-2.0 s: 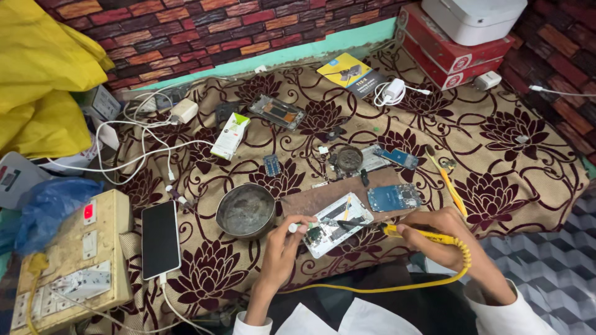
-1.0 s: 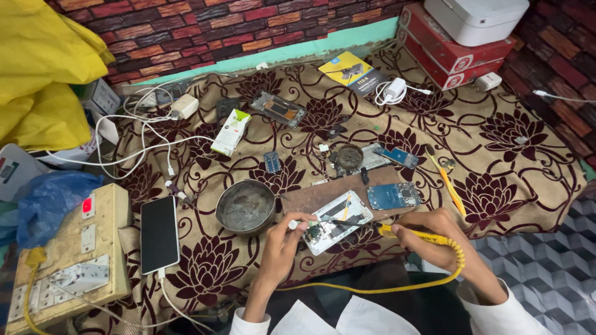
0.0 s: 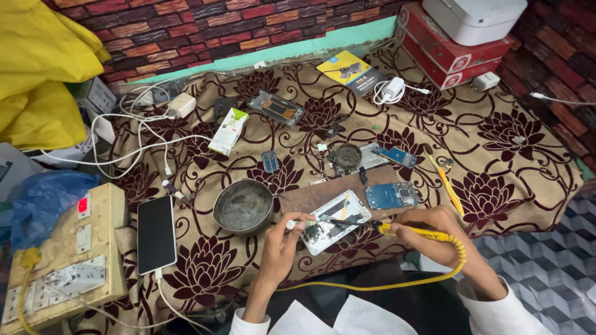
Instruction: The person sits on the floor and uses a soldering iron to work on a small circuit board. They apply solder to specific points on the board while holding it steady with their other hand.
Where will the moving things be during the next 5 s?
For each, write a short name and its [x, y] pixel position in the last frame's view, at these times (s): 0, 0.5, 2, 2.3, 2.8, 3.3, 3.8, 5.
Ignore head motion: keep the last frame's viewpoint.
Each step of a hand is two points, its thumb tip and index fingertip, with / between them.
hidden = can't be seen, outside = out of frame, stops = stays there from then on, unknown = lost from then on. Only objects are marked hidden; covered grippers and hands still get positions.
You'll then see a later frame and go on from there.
yellow soldering iron: [398, 230] [398, 228] [395, 230] [396, 230] [398, 230] [398, 232] [400, 225] [275, 209]
green and white screwdriver: [297, 225] [294, 225] [296, 225] [295, 225] [296, 225] [297, 226] [296, 225] [230, 239]
left hand: [303, 222]/[309, 220] [300, 222]/[307, 217] [300, 222]/[305, 219] [300, 222]/[305, 219] [301, 222]/[305, 221] [304, 224]/[309, 220] [305, 224]/[308, 219] [247, 224]/[247, 225]
right hand: [398, 229]/[399, 235] [400, 228]/[398, 230] [398, 229]/[395, 232] [399, 230]/[396, 231] [400, 230]/[397, 231] [401, 231]/[397, 233] [405, 227]/[399, 225] [300, 199]/[292, 186]

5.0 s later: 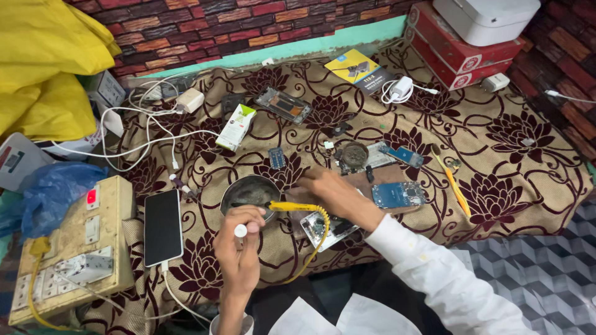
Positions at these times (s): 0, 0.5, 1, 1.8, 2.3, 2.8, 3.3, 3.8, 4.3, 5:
green and white screwdriver: [240, 234] [317, 186] [340, 184] [316, 169] stops
white phone frame: [331, 229] [331, 229] [331, 229] [348, 216] [366, 200] [374, 188] [373, 189] [376, 190] [376, 191] [420, 178]
brown rectangular work slab: [361, 185] [361, 185] [361, 185] [361, 185] [361, 198] [365, 202] stops
left hand: [257, 220]/[257, 222] [336, 189]/[326, 182] [332, 181]/[331, 173] [405, 265]/[398, 263] [383, 252]/[375, 254] [385, 252]/[377, 254] [386, 257]/[379, 258] [389, 261]/[381, 261] [389, 262]/[381, 263] [395, 216]/[391, 195]
right hand: [309, 197]/[300, 184] [419, 185]/[412, 177] [468, 199]/[468, 190] [367, 249]/[359, 229] [387, 223]/[379, 211] [384, 199]/[382, 189] [392, 186]/[384, 180] [394, 187]/[385, 180] [393, 188]/[383, 184] [407, 211]/[398, 201]

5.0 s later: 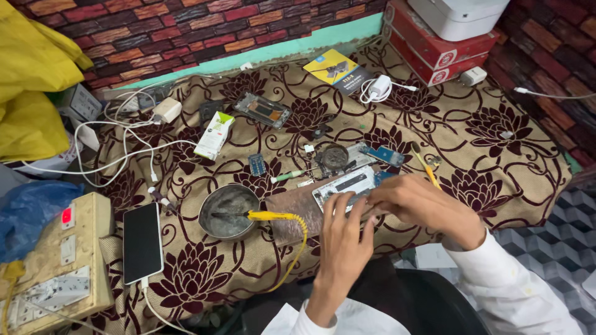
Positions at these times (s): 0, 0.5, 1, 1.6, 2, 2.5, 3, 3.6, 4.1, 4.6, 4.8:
yellow-orange toothbrush: [431, 174] [431, 174] [432, 177] [410, 215] [378, 217] [375, 215] [385, 206] [375, 191] [370, 189] [376, 189] [373, 192]
small green circuit board: hidden [354, 221] [351, 223] [339, 204] [340, 208] [351, 206] [348, 198] [328, 182] [334, 180] [331, 186] [331, 186]
left hand: [369, 219]/[363, 198] [365, 213]/[368, 215] [346, 198]/[361, 202] [328, 171]/[343, 183] [341, 174]/[352, 188] [346, 174]/[358, 188] [351, 169]/[360, 184] [325, 146]/[334, 161] [333, 147]/[342, 163] stops
right hand: [381, 213]/[373, 203] [405, 181]/[403, 166] [430, 188]/[439, 183] [422, 220]/[413, 206] [397, 225]/[388, 215] [393, 223]/[385, 214] [405, 214]/[393, 201] [389, 197]/[379, 185] stops

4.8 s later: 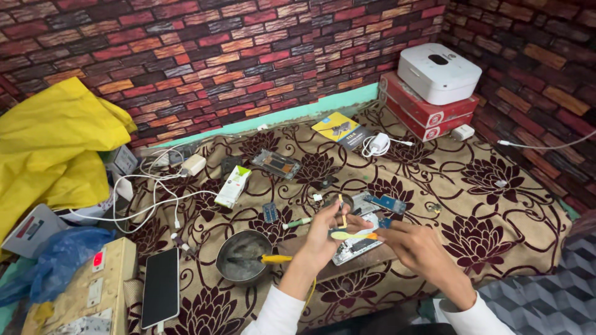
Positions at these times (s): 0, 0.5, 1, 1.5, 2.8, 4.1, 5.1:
yellow-orange toothbrush: [372, 236] [374, 243] [376, 243] [386, 241] [371, 247] [363, 254] [362, 272]
small green circuit board: [335, 231] [340, 238] [340, 240] [341, 242] [344, 238] [347, 240] [343, 235]
left hand: [336, 198]/[342, 213] [339, 204]/[346, 219] [339, 208]/[347, 222] [341, 209]/[348, 224] [338, 209]/[350, 219] [328, 223]/[342, 221] [319, 220]/[339, 220]
right hand: [392, 243]/[382, 233] [392, 249]/[379, 238] [400, 251]/[383, 237] [406, 248]/[394, 238] [389, 255]/[381, 248] [373, 273]/[367, 266] [372, 289]/[369, 281]

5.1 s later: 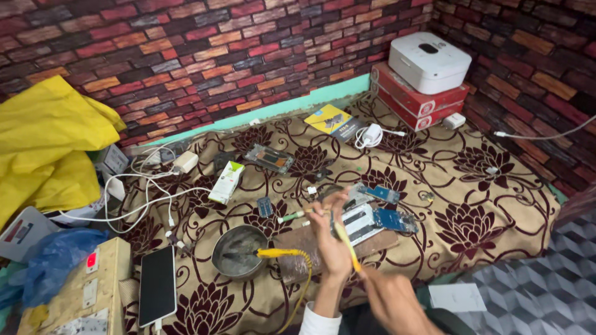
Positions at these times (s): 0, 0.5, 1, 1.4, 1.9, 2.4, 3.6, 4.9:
yellow-orange toothbrush: [355, 262] [356, 241] [352, 258] [352, 264] [356, 254] [371, 215] [354, 256] [362, 234]
small green circuit board: [333, 226] [341, 227] [333, 226] [329, 228] [335, 228] [332, 222] [325, 229] [357, 231]
left hand: [309, 212]/[330, 212] [318, 214]/[336, 208] [315, 209]/[332, 209] [305, 211]/[323, 209] [312, 214]/[329, 212] [334, 209]/[343, 210] [302, 213]/[331, 205] [344, 225]/[361, 217]
right hand: [365, 278]/[361, 271] [369, 263]/[366, 258] [361, 277]/[359, 265] [362, 281]/[360, 272] [366, 274]/[366, 269] [361, 228]/[361, 220] [367, 277]/[358, 254] [363, 252]/[364, 239]

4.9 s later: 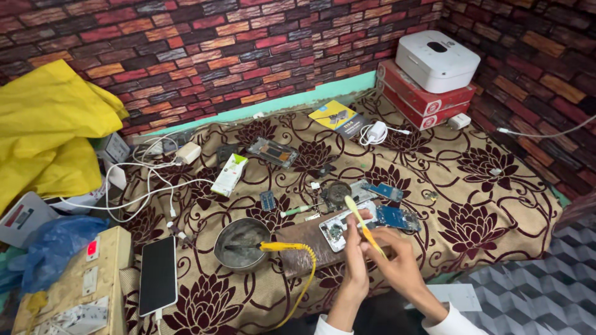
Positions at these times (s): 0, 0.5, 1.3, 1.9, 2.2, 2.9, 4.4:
white phone frame: [346, 226] [346, 226] [346, 226] [331, 222] [340, 213] [336, 210] [332, 201]
yellow-orange toothbrush: [366, 231] [431, 178] [394, 201] [332, 211] [321, 212] [362, 197] [333, 269]
small green circuit board: [360, 228] [341, 240] [326, 244] hidden hidden hidden [356, 235]
left hand: [348, 221]/[366, 214] [359, 248]/[354, 239] [338, 247]/[336, 245] [334, 253]/[334, 244] [334, 258]/[331, 240] [330, 246]/[325, 229] [344, 281]/[350, 260]
right hand: [366, 249]/[367, 236] [428, 190]/[432, 185] [393, 221]/[398, 199] [336, 231]/[337, 212] [332, 233]/[328, 211] [366, 225]/[375, 218] [351, 291]/[351, 279]

